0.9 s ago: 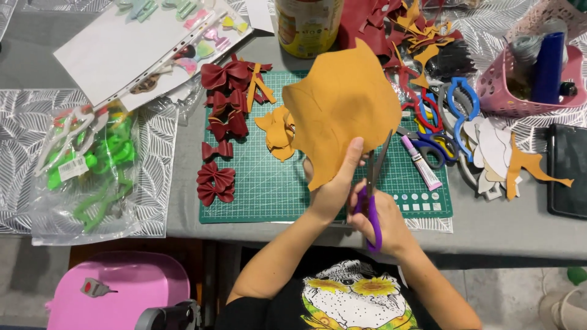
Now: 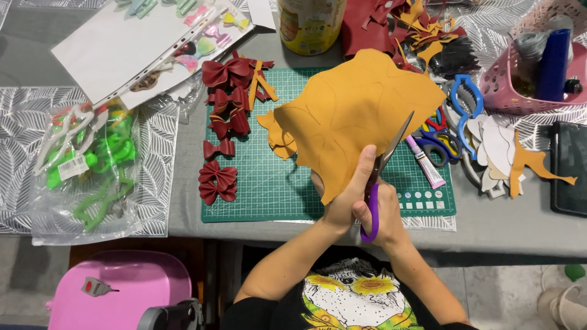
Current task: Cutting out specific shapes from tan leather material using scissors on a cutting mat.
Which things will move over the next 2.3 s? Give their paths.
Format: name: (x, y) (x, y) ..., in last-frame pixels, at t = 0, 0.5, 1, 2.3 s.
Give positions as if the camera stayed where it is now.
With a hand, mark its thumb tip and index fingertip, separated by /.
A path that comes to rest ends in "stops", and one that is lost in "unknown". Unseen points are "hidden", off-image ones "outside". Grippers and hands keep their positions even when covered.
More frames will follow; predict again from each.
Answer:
large tan leather sheet: (353, 114) (358, 112) (366, 106) (350, 114)
purple-handled scissors: (375, 179) (378, 178) (385, 183) (390, 189)
left hand: (365, 164)/(355, 128) (375, 157)/(364, 135) (351, 136)/(350, 170) (315, 125)/(353, 132)
right hand: (350, 205)/(357, 200) (355, 204)/(364, 207) (365, 218)/(365, 209) (378, 226)/(376, 214)

